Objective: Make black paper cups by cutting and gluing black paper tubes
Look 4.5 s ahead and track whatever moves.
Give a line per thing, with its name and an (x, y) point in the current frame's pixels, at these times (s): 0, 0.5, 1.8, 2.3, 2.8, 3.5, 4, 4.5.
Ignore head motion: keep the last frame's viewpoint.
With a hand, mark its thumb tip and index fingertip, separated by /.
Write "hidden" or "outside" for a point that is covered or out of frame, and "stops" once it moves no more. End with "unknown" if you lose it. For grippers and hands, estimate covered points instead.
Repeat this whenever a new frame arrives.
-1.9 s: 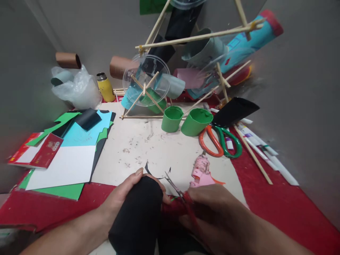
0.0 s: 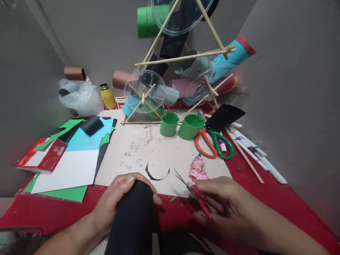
black paper cup: (132, 220) (142, 219) (147, 221) (146, 223) stops
red-handled scissors: (193, 190) (177, 201) (178, 203) (176, 203) (177, 205) (178, 202) (178, 204) (178, 205)
left hand: (136, 176)/(155, 193) (145, 174)/(158, 192) (150, 175)/(159, 191) (153, 178)/(165, 199) (154, 178)/(167, 200) (146, 173)/(165, 198) (151, 177)/(166, 201) (151, 178)/(166, 201)
right hand: (188, 211)/(211, 214) (181, 221)/(195, 220) (183, 217)/(193, 227) (184, 218)/(193, 228) (187, 215)/(197, 226) (186, 215)/(198, 223) (186, 218)/(194, 229) (188, 214)/(197, 228)

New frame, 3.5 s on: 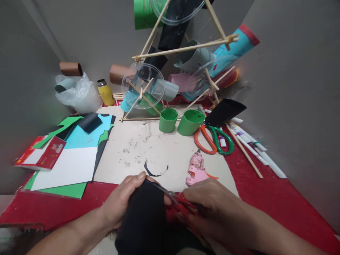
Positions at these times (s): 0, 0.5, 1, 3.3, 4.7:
black paper cup: (142, 217) (141, 218) (142, 219) hidden (131, 209)
left hand: (144, 169)/(163, 194) (148, 173)/(164, 197) (149, 175)/(164, 197) unknown
right hand: (184, 210)/(196, 217) (184, 213)/(192, 224) (186, 209)/(194, 223) (184, 210)/(193, 222) (189, 212)/(197, 216)

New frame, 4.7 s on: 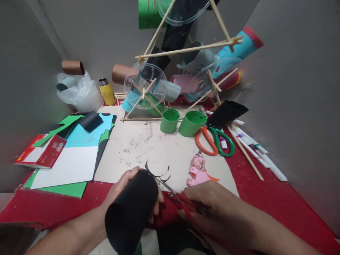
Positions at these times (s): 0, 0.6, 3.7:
black paper cup: (132, 209) (139, 210) (140, 211)
left hand: (138, 165)/(161, 201) (138, 167)/(159, 188) (142, 168)/(167, 201)
right hand: (190, 214)/(198, 218) (185, 223)/(199, 228) (185, 220)/(198, 227)

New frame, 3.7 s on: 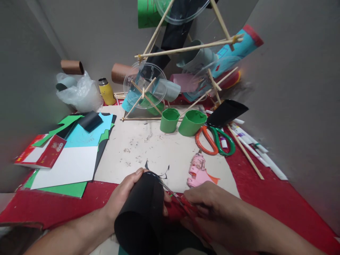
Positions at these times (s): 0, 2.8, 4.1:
black paper cup: (140, 211) (145, 221) (145, 224)
left hand: (142, 168)/(167, 201) (151, 179)/(163, 203) (153, 177)/(167, 204)
right hand: (186, 220)/(198, 227) (189, 212)/(202, 222) (189, 221)/(201, 229)

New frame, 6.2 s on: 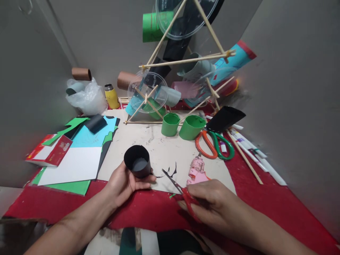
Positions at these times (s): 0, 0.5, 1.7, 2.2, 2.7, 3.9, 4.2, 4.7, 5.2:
black paper cup: (138, 161) (156, 166) (175, 172) stops
red-handled scissors: (184, 192) (177, 200) (173, 214) (176, 214) (180, 235) (192, 254) (191, 254) (221, 250) (209, 191)
curved black paper scraps: (164, 174) (164, 174) (164, 174) (153, 178) hidden hidden hidden hidden hidden
left hand: (137, 160)/(149, 163) (135, 150)/(138, 150) (160, 200)/(158, 202) (151, 185)/(151, 189) (96, 247)/(104, 228) outside outside/(177, 232) unknown
right hand: (181, 201)/(203, 209) (182, 210)/(198, 218) (187, 224)/(198, 226) (188, 226)/(196, 232) (194, 253)/(210, 248) outside outside outside (195, 202)/(212, 212)

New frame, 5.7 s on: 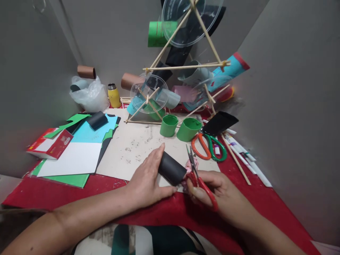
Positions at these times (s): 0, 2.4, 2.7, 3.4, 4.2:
black paper cup: (171, 169) (162, 161) (153, 150) (158, 153) (146, 164)
red-handled scissors: (197, 178) (255, 184) hidden hidden (231, 177)
left hand: (175, 191)/(164, 144) (150, 149)/(166, 165) (144, 144)/(160, 153) (146, 148)/(160, 150) (145, 147)/(159, 151)
right hand: (184, 190)/(199, 198) (244, 199)/(201, 177) unknown

